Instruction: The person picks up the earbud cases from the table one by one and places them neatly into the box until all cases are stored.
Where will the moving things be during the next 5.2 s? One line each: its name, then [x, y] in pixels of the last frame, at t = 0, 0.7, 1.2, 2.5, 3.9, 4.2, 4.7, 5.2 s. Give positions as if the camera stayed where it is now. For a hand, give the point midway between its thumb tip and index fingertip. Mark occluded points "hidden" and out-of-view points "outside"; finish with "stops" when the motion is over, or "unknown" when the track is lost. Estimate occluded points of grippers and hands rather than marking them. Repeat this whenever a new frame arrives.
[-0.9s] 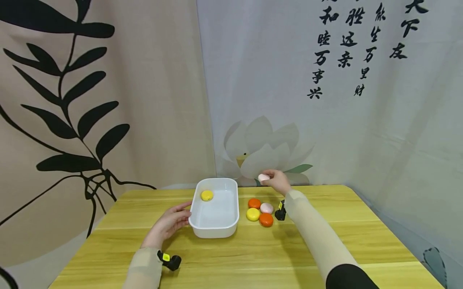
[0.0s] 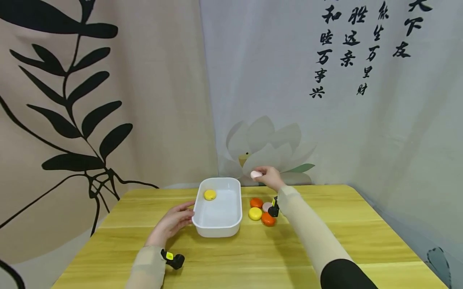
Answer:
pale pink earbud case: [256, 174] [245, 175] [240, 174] [226, 176] [221, 182] [221, 185] [219, 190] [219, 192]
right hand: [249, 174] [239, 175] [234, 174] [220, 177] [216, 183] [215, 185] [214, 190] [215, 192]

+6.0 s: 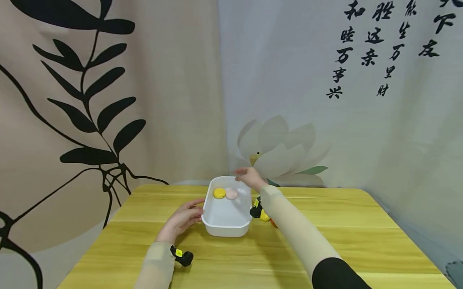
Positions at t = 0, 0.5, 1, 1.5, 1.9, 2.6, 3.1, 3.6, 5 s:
pale pink earbud case: [279, 209] [279, 209] [279, 209] [279, 209] [282, 207] [284, 206] [284, 206] [285, 201] [286, 188]
right hand: [231, 175] [252, 179] [267, 193] [272, 201] [275, 200] [276, 204] [276, 205] [278, 201] [278, 187]

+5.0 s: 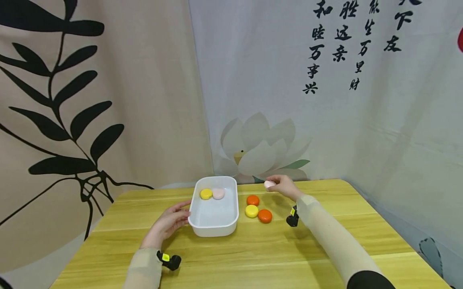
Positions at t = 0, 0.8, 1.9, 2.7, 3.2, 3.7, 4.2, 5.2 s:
pale pink earbud case: [270, 184] [267, 180] [263, 178] [251, 176] [246, 174] [239, 173] [233, 173] [223, 175]
right hand: [262, 184] [260, 181] [256, 178] [244, 176] [240, 174] [233, 174] [226, 174] [216, 176]

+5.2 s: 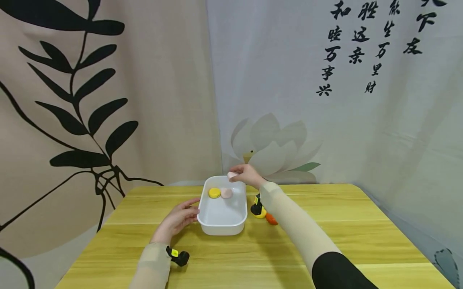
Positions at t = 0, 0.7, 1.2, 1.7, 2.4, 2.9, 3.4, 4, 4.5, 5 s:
pale pink earbud case: [232, 175] [226, 175] [223, 177] [220, 180] [216, 185] [214, 189] [213, 192] [213, 195] [214, 201] [214, 201]
right hand: [225, 175] [219, 176] [216, 178] [213, 180] [209, 187] [208, 189] [207, 191] [206, 195] [208, 195] [212, 183]

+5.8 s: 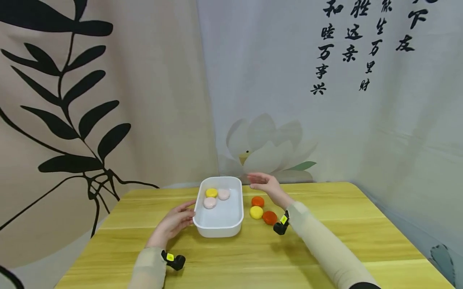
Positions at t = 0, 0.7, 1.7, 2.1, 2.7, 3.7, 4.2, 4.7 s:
orange earbud case: [270, 218] [270, 218] [271, 218] [271, 218] [271, 215] [270, 203] [269, 197] [268, 191]
right hand: [244, 180] [265, 203] [263, 216] [263, 218] [263, 214] [262, 201] [261, 196] [260, 190]

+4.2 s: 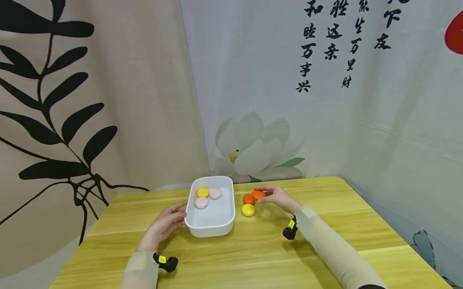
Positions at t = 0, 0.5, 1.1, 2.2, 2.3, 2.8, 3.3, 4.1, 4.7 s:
orange earbud case: [258, 194] [257, 188] [251, 185] [241, 179] [239, 179] [233, 178] [224, 177] [212, 177] [211, 180]
right hand: [252, 194] [250, 188] [245, 185] [234, 179] [233, 179] [226, 178] [217, 177] [206, 177] [204, 180]

